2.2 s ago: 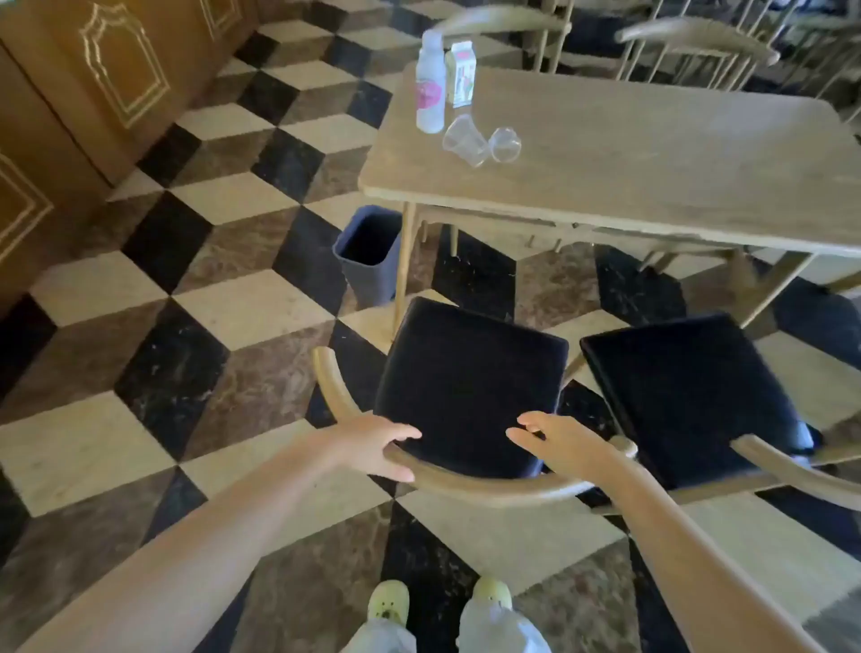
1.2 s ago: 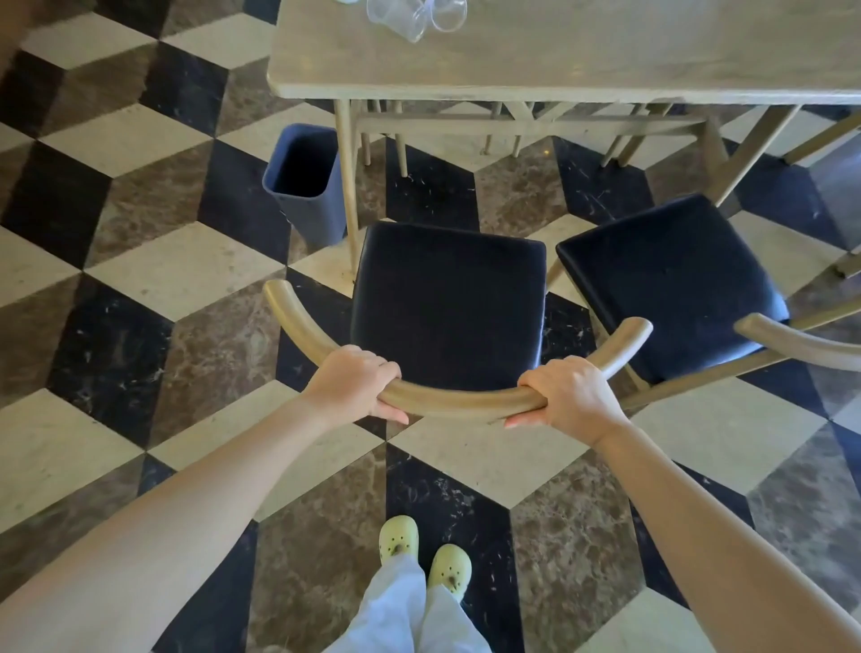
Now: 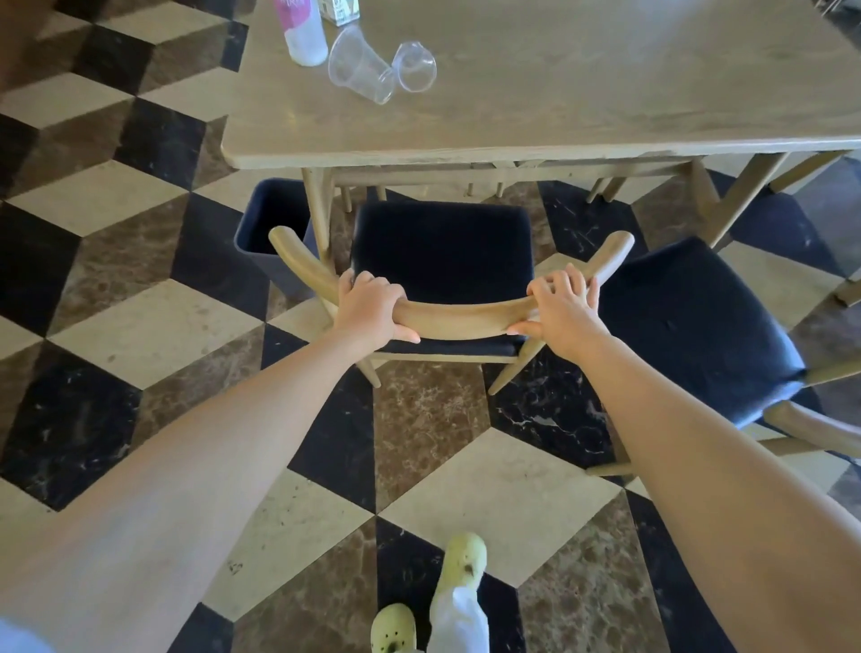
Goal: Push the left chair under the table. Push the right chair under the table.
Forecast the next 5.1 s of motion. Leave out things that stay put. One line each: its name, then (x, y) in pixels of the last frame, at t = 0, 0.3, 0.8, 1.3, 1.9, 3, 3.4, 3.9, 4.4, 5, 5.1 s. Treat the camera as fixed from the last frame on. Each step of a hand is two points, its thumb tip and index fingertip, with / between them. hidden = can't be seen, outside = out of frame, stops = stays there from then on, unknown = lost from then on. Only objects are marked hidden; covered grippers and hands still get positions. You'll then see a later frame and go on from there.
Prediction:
wooden chair with black seat: (444, 276) (447, 246) (445, 239) (445, 246) stops
wooden chair with black seat: (700, 330) (700, 330) (700, 330) (700, 330) (700, 330) (700, 330) (700, 330) (700, 330) (711, 336) (727, 343) (733, 343)
left hand: (421, 333)/(400, 305) (434, 289)/(411, 263) (430, 274)/(409, 250) (438, 278)/(416, 257) (428, 275)/(419, 239) (565, 450)/(553, 400) (758, 535)/(719, 479) outside outside outside outside
right hand: (510, 323)/(529, 288) (518, 277)/(533, 245) (514, 260)/(527, 234) (518, 267)/(528, 235) (533, 271)/(534, 220) (697, 511)/(682, 436) outside outside outside outside outside

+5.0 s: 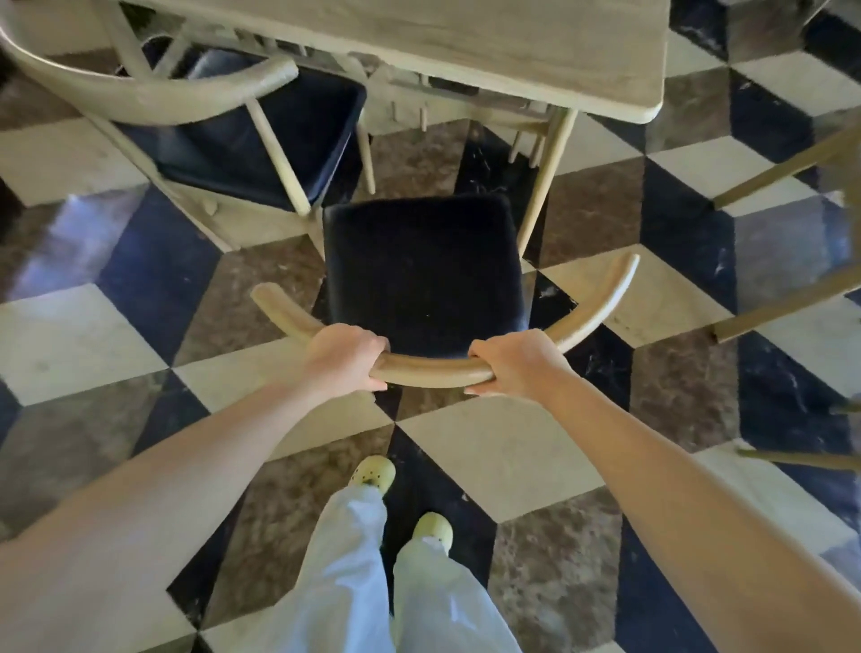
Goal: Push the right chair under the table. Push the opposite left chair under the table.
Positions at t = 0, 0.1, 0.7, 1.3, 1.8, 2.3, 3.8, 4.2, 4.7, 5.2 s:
wooden chair with black seat: (424, 280) (426, 280) (412, 254) (423, 212) (430, 190) (438, 177) (473, 193) stops
left hand: (390, 382)/(380, 353) (386, 381)/(379, 353) (321, 328)/(326, 302) (322, 242)/(333, 221) (330, 202)/(342, 180) (358, 187)/(369, 162) (546, 159)/(534, 163) (644, 100)/(623, 106) (700, 5)/(675, 22) outside
right hand: (463, 381)/(472, 357) (464, 381)/(474, 356) (395, 342)/(421, 323) (387, 267)/(416, 254) (390, 227)/(421, 213) (418, 208)/(447, 189) (597, 212)/(597, 182) (716, 162)/(707, 144) (762, 50)/(745, 48) outside

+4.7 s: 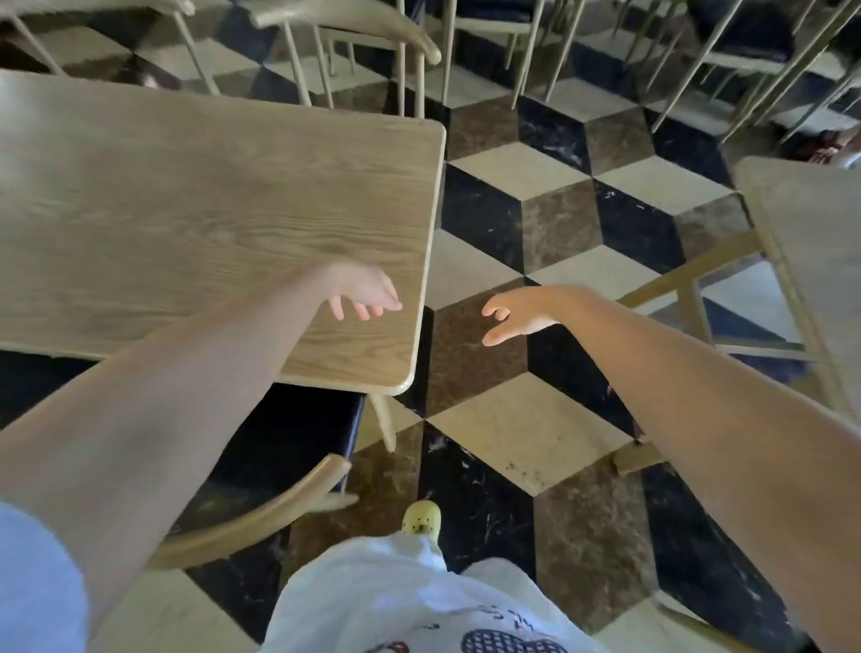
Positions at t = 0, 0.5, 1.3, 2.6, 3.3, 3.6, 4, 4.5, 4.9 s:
wooden chair with black seat: (350, 57) (350, 57) (350, 57) (359, 97) (359, 101) (355, 112) (345, 134) (322, 169) (319, 180)
left hand: (399, 307)/(396, 303) (448, 174)/(438, 181) (437, 74)/(424, 85) (402, 35)/(389, 47) (397, 39)/(395, 45) (396, 39)/(394, 50) (390, 58)/(384, 66) (363, 82)/(356, 92) (360, 88)/(352, 99)
right hand: (479, 338)/(481, 311) (504, 182)/(492, 170) (466, 74)/(454, 74) (367, 7)/(355, 20) outside/(346, 27) (349, 20)/(339, 28) (340, 38)/(326, 38) (311, 59)/(293, 51) (309, 62)/(294, 59)

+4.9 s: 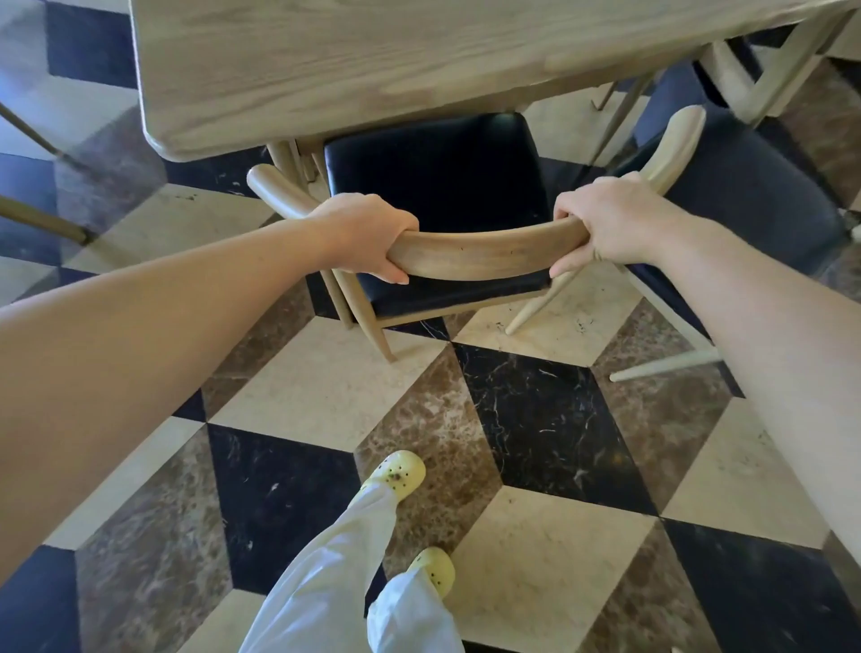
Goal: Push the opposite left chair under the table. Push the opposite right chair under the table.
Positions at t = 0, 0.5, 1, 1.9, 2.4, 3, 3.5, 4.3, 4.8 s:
wooden chair with black seat: (441, 209) (444, 203) (447, 193) (508, 191) stops
wooden chair with black seat: (740, 209) (740, 209) (740, 209) (740, 209) (740, 209) (740, 209) (740, 202) (749, 205) (736, 165)
left hand: (411, 274)/(408, 236) (426, 267)/(420, 228) (458, 260)/(452, 229) (615, 219)/(605, 188) outside outside outside outside outside
right hand: (546, 269)/(562, 232) (558, 261)/(570, 223) (586, 239)/(590, 207) (685, 223)/(661, 158) outside outside outside outside outside

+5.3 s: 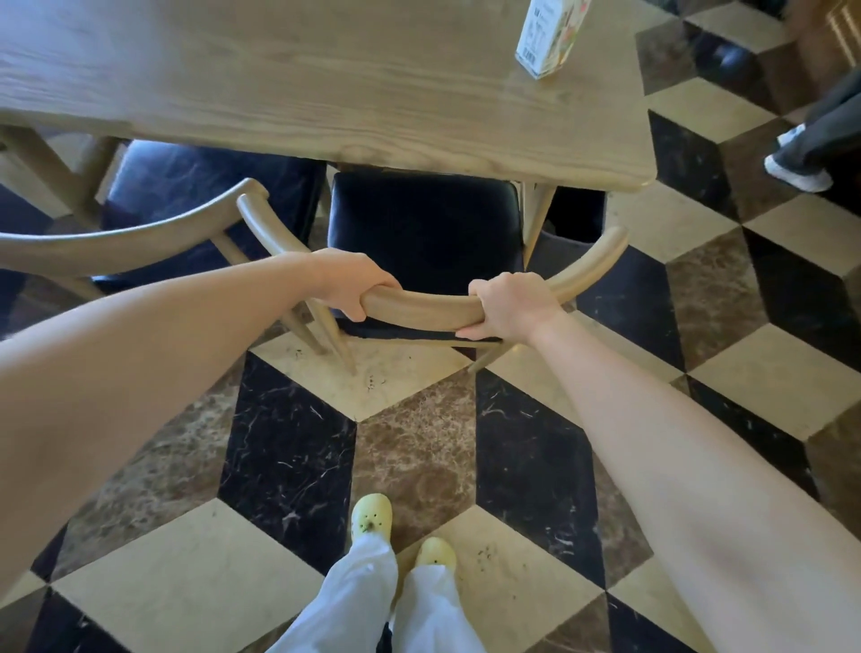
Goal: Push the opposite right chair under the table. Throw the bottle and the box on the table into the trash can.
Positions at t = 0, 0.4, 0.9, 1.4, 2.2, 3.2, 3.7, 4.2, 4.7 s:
wooden chair with black seat: (426, 249) (429, 248) (431, 245) (475, 277) stops
white bottle with pink label: outside outside outside outside outside outside outside (646, 120) (585, 192)
small drink carton: (550, 32) (550, 32) (550, 32) (550, 32) (552, 27) (571, 20) outside (623, 166) (564, 213)
left hand: (363, 321)/(399, 300) (374, 308)/(415, 288) (392, 319)/(398, 295) (532, 176)/(519, 171) (571, 34)/outside (598, 19)/outside outside (646, 158)/(616, 139) (582, 208)/(559, 196)
right hand: (453, 324)/(481, 301) (463, 318)/(490, 296) (476, 322)/(481, 302) (600, 243)/(585, 238) (634, 5)/outside outside outside (657, 121)/(654, 112) (592, 191)/(588, 181)

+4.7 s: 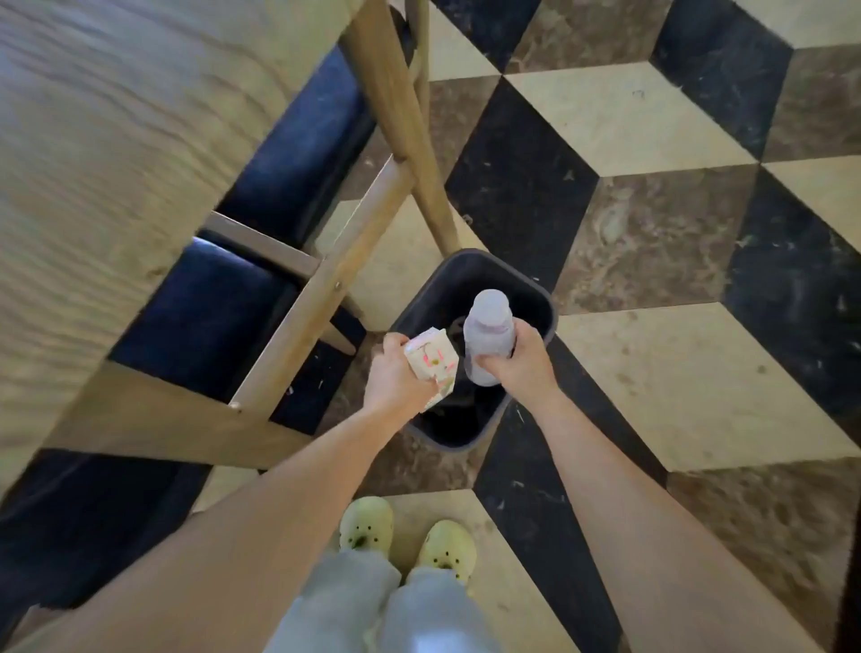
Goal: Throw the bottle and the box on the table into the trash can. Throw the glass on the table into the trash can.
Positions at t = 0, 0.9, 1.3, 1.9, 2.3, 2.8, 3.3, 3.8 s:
small drink carton: (430, 365) (454, 388) stops
clear plastic cup: outside outside outside outside outside outside outside (644, 184)
crumpled clear plastic cup: outside outside outside outside outside outside outside (510, 169)
left hand: (437, 382)/(408, 338) (442, 380)/(430, 328) (548, 317)/(509, 288) unknown
right hand: (475, 354)/(491, 325) (502, 370)/(508, 309) (585, 323)/(570, 230) unknown

